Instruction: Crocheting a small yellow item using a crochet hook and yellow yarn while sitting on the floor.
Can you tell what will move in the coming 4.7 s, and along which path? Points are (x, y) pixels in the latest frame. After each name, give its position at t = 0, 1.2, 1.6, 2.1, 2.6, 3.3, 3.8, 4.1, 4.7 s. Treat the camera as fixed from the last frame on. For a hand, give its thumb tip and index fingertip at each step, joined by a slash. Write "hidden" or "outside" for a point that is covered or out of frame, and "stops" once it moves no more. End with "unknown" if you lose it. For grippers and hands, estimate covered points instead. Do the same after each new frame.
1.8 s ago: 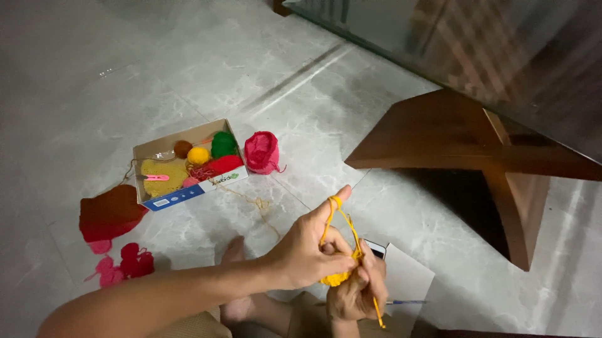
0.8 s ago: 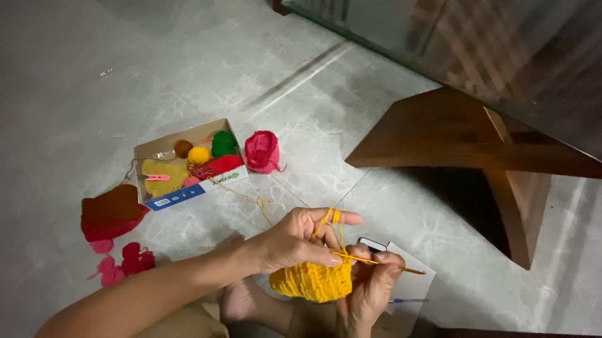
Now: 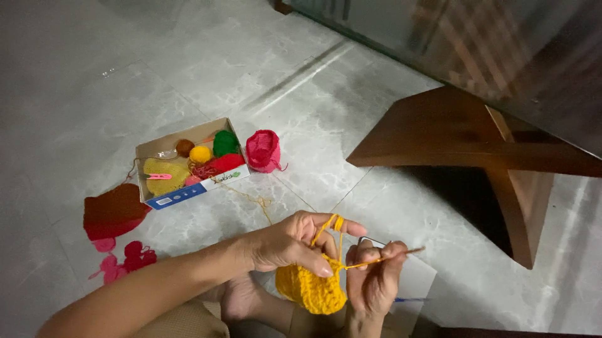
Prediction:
yellow crocheted piece with its working yarn: (312, 286) (333, 262) (325, 266) (323, 266) (326, 264) (322, 264) (335, 267) (330, 275) (328, 266)
gold crochet hook: (382, 259) (371, 274) (381, 254) (392, 270) (352, 264) (386, 287) (389, 280) (383, 264) (361, 260)
left hand: (324, 272)/(360, 232) (339, 263)/(348, 201) (337, 254)/(353, 216) (327, 247)/(337, 230) (338, 252)/(342, 201) (322, 243)/(338, 230) (331, 249)/(349, 227) (344, 266)/(355, 199) (340, 256)/(338, 188)
right hand: (402, 258)/(386, 257) (360, 259)/(359, 251) (393, 264)/(386, 252) (395, 273)/(386, 263) (349, 265)/(351, 255) (389, 286)/(379, 274) (394, 290)/(386, 273) (392, 275)/(384, 263) (361, 268)/(362, 259)

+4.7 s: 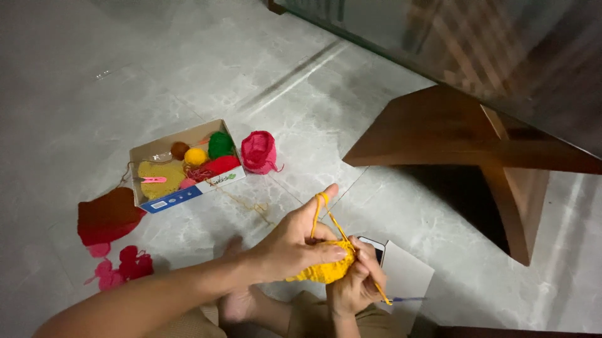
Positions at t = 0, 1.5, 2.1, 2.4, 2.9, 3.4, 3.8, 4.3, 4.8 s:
yellow crocheted piece with its working yarn: (326, 266) (307, 273) (307, 286) (311, 277) (329, 291) (339, 291) (336, 288) (334, 259) (324, 279)
gold crochet hook: (360, 259) (386, 261) (384, 262) (376, 255) (373, 249) (385, 252) (387, 256) (363, 271) (380, 256)
left hand: (339, 256)/(336, 188) (316, 258)/(339, 236) (323, 264)/(351, 231) (333, 262)/(354, 217) (325, 244)/(336, 237) (315, 210)/(337, 198) (329, 242)/(348, 230) (342, 261)/(352, 197) (335, 247)/(352, 198)
right hand: (360, 268)/(361, 258) (403, 267)/(392, 259) (402, 265)/(391, 258) (385, 258)/(376, 252) (391, 249)/(377, 247) (402, 251)/(391, 252) (404, 259)/(391, 256) (359, 261)/(364, 252) (395, 264)/(385, 256)

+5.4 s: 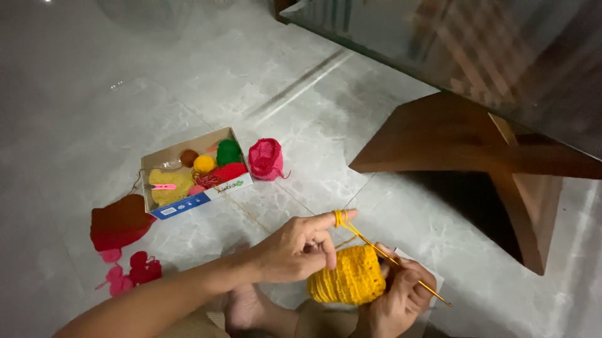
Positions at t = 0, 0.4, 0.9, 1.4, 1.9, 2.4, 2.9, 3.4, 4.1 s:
yellow crocheted piece with its working yarn: (347, 276) (348, 286) (342, 283) (341, 271) (330, 246) (330, 249) (329, 250) (319, 243) (338, 271)
gold crochet hook: (406, 271) (407, 279) (383, 250) (376, 239) (359, 210) (362, 217) (354, 219) (347, 214) (363, 231)
left hand: (325, 258)/(355, 217) (336, 229)/(341, 230) (266, 202)/(277, 204) (238, 182)/(243, 178) (215, 143)/(220, 135) (327, 227)/(335, 207) (287, 188)/(294, 186) (310, 208)/(315, 193) (315, 213)/(317, 221)
right hand: (412, 275)/(404, 265) (410, 280)/(401, 273) (395, 249)/(386, 248) (385, 236)/(377, 236) (363, 208)/(356, 207) (365, 213)/(360, 214) (358, 215)/(353, 216) (350, 211)/(343, 211) (373, 228)/(365, 228)

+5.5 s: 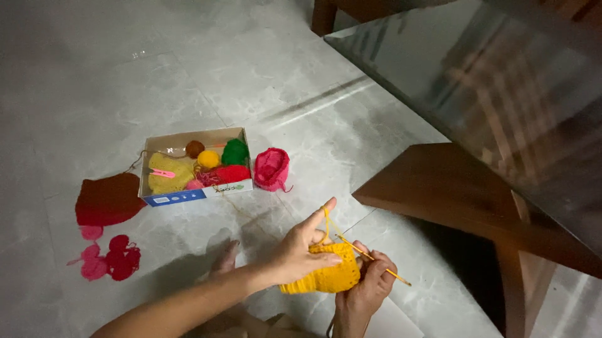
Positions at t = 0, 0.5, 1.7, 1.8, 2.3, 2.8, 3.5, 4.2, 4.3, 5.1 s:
yellow crocheted piece with its working yarn: (325, 271) (321, 269) (301, 274) (304, 275) (296, 279) (295, 281) (316, 297) (324, 314) (324, 310) (324, 289)
gold crochet hook: (373, 260) (363, 264) (352, 289) (350, 287) (356, 302) (369, 291) (373, 284) (382, 296) (383, 293) (378, 285)
left hand: (334, 262)/(333, 201) (334, 265)/(344, 215) (308, 254)/(331, 228) (313, 256)/(334, 226) (320, 268)/(341, 232) (316, 268)/(318, 263) (305, 252)/(302, 251) (311, 234)/(303, 238) (311, 238)/(314, 249) (330, 262)/(345, 205)
right hand: (383, 261)/(375, 255) (359, 262)/(360, 257) (344, 274)/(335, 272) (342, 273)/(331, 269) (353, 302)/(345, 284) (373, 297)/(365, 287) (387, 291)/(374, 285) (397, 299)/(385, 295) (398, 297)/(386, 292) (392, 293)/(380, 285)

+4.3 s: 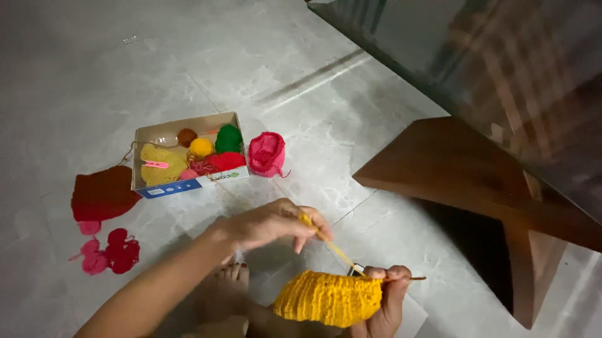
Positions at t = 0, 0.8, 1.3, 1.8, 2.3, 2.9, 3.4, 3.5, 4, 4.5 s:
yellow crocheted piece with its working yarn: (328, 299) (328, 279) (330, 273) (299, 280) (322, 275) (300, 286) (281, 284) (281, 286) (318, 284) (326, 270)
gold crochet hook: (388, 280) (384, 272) (357, 270) (375, 291) (382, 288) (360, 283) (376, 295) (377, 295) (364, 274) (361, 277)
left hand: (311, 228)/(316, 238) (331, 253)/(347, 192) (339, 264)/(335, 187) (328, 260)/(346, 197) (336, 267)/(348, 203) (326, 273)/(353, 213) (302, 267)/(348, 221) (300, 266)/(346, 229) (333, 275)/(354, 215) (332, 268)/(345, 215)
right hand: (404, 283)/(392, 279) (398, 280)/(386, 271) (352, 266)/(356, 260) (373, 299)/(370, 284) (376, 285)/(375, 279) (361, 291)/(358, 278) (382, 310)/(375, 292) (386, 308)/(378, 293) (365, 276)/(362, 271) (361, 272)/(361, 268)

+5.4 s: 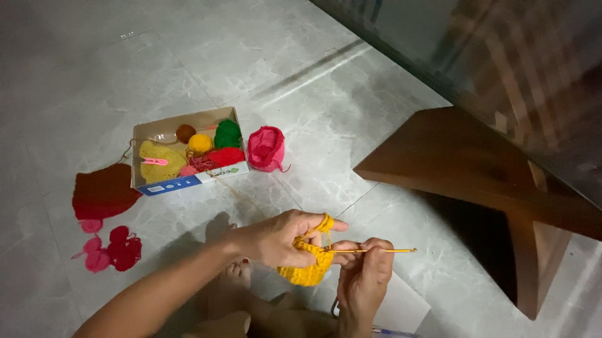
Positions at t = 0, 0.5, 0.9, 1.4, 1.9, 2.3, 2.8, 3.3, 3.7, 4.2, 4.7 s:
yellow crocheted piece with its working yarn: (308, 266) (315, 254) (305, 261) (314, 255) (321, 257) (301, 266) (319, 269) (299, 276) (287, 280) (295, 282) (315, 277)
gold crochet hook: (371, 251) (346, 263) (372, 277) (358, 257) (349, 264) (379, 272) (357, 268) (380, 274) (379, 270) (384, 281) (362, 259)
left hand: (311, 261)/(342, 231) (330, 250)/(335, 201) (317, 252)/(340, 226) (324, 255)/(342, 196) (328, 253)/(331, 180) (314, 262)/(347, 202) (332, 261)/(337, 190) (315, 270)/(352, 210) (302, 278)/(352, 233) (318, 269)/(346, 210) (331, 267)/(349, 205)
right hand: (381, 249)/(366, 246) (342, 255)/(343, 246) (372, 280)/(367, 267) (360, 258)/(354, 251) (343, 254)/(347, 248) (387, 279)/(379, 268) (354, 261)/(354, 258) (385, 281)/(378, 269) (397, 273)/(381, 266) (389, 289)/(381, 275) (371, 262)/(363, 254)

